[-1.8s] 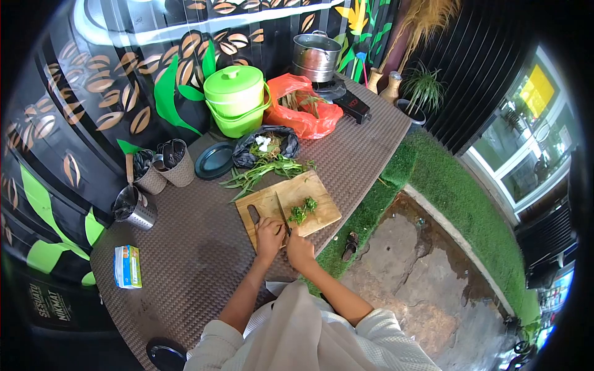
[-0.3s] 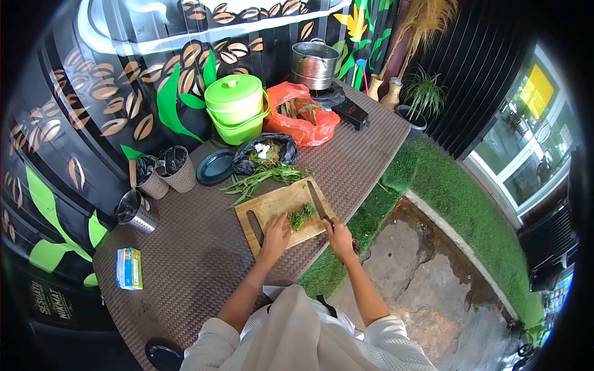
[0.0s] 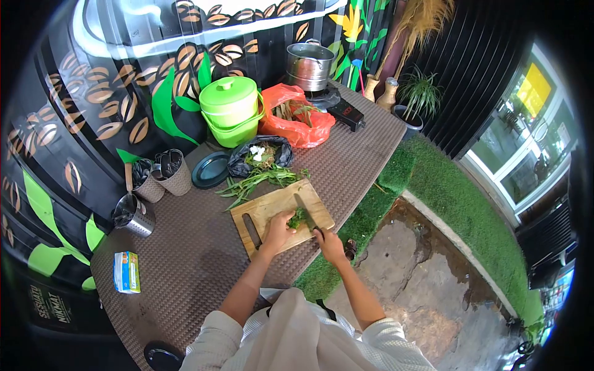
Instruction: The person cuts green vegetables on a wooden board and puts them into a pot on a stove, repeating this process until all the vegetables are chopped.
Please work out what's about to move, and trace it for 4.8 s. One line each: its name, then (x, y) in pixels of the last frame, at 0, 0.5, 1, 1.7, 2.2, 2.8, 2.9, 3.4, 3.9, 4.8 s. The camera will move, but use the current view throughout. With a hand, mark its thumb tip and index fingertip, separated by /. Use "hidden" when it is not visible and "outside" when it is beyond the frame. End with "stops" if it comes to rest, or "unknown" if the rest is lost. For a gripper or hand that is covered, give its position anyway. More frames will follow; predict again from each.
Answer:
kitchen knife with black handle: (308, 218) (298, 221) (300, 200) (334, 40) (326, 46) stops
handful of chopped greens: (297, 219) (293, 217) (293, 194) (326, 37) (332, 47) stops
left hand: (295, 228)/(294, 208) (290, 221)/(292, 208) (290, 197)/(292, 184) (324, 38)/(324, 30) (311, 48)/(313, 47) (313, 48)/(317, 45) (313, 47)/(315, 46) (320, 48)/(324, 45) (318, 52)/(319, 50) (321, 49)/(324, 47)
right hand: (317, 228)/(322, 232) (307, 231)/(309, 244) (310, 209)/(311, 226) (339, 39)/(340, 50) (331, 47)/(335, 57) stops

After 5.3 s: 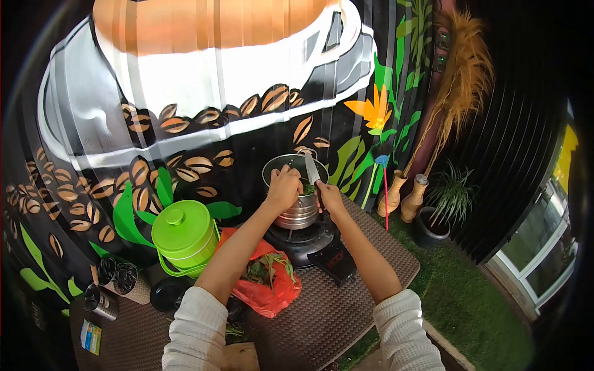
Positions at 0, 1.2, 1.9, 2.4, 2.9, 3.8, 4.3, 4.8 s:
kitchen knife with black handle: (314, 175) (245, 367) outside outside outside outside outside outside
left hand: (296, 186)/(299, 185) (193, 365)/(194, 361) outside/(201, 367) outside outside outside outside outside
right hand: (319, 177)/(315, 192) outside outside outside outside outside outside outside

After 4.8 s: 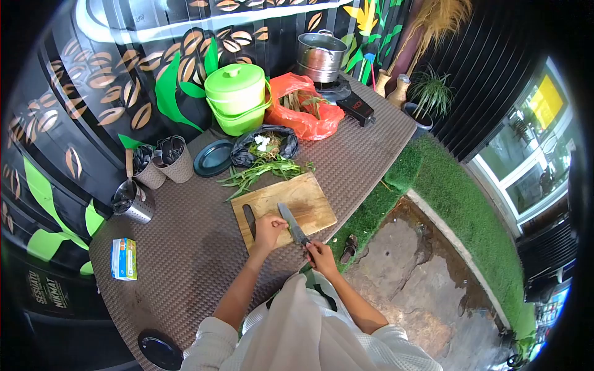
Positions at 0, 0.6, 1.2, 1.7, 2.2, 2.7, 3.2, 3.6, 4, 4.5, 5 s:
kitchen knife with black handle: (296, 230) (324, 165) (349, 41) (344, 46) (361, 43) (345, 44) (368, 64) (362, 39) (358, 38) (356, 41) (358, 80)
small pinch of chopped green scraps: (289, 225) (306, 146) (341, 38) hidden hidden hidden hidden hidden hidden hidden hidden
left hand: (286, 223)/(285, 219) (306, 151)/(308, 145) (334, 44)/(332, 40) (333, 47)/(333, 45) (333, 47)/(332, 46) (332, 47)/(332, 45) (333, 47)/(332, 46) (333, 47)/(332, 46) (332, 48)/(331, 45) (333, 47)/(333, 47) (321, 78)/(320, 75)
right hand: (308, 242)/(305, 247) (342, 176)/(335, 181) (357, 50)/(353, 53) (354, 60)/(355, 52) (373, 52)/(371, 56) (353, 51)/(349, 58) (379, 69)/(378, 77) (372, 36)/(380, 42) (367, 34)/(374, 36) (362, 39)/(367, 38) (370, 88)/(374, 92)

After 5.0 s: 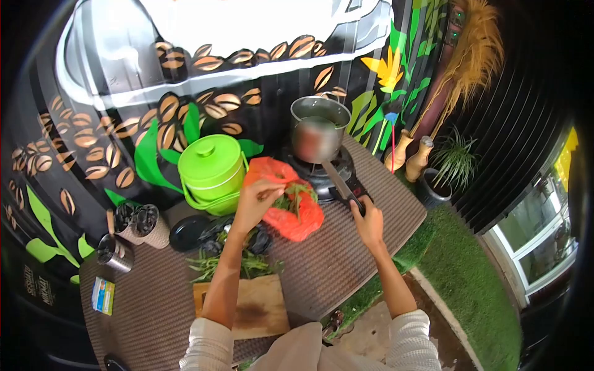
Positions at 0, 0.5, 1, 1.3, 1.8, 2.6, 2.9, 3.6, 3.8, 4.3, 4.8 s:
kitchen knife with black handle: (341, 185) (308, 284) (298, 331) (295, 332) (285, 337) (278, 322) (274, 319) (263, 325) (263, 325) (263, 328) (273, 332)
single green stem: hidden hidden hidden (246, 266) (241, 303) (241, 309) (241, 309) (241, 309) (241, 309) (241, 309) hidden
small bunch of leafy green stems: hidden hidden hidden hidden hidden (230, 266) (227, 265) (218, 267) (207, 266) (206, 260) (235, 306)
left hand: (281, 191)/(282, 185) (222, 279)/(224, 276) (243, 273)/(246, 272) (243, 271)/(246, 269) (240, 303)/(240, 301) (253, 267)/(254, 265) (254, 264)/(255, 261) (222, 247)/(223, 240) (198, 240)/(202, 232) (209, 236)/(212, 229) (247, 302)/(245, 283)
right hand: (354, 199)/(359, 203) (311, 306)/(314, 308) (303, 349)/(304, 352) (300, 348)/(302, 352) (291, 352)/(292, 356) (283, 339)/(285, 342) (279, 335)/(281, 339) (270, 340)/(272, 343) (270, 341)/(272, 343) (270, 343)/(271, 346) (267, 346)/(272, 343)

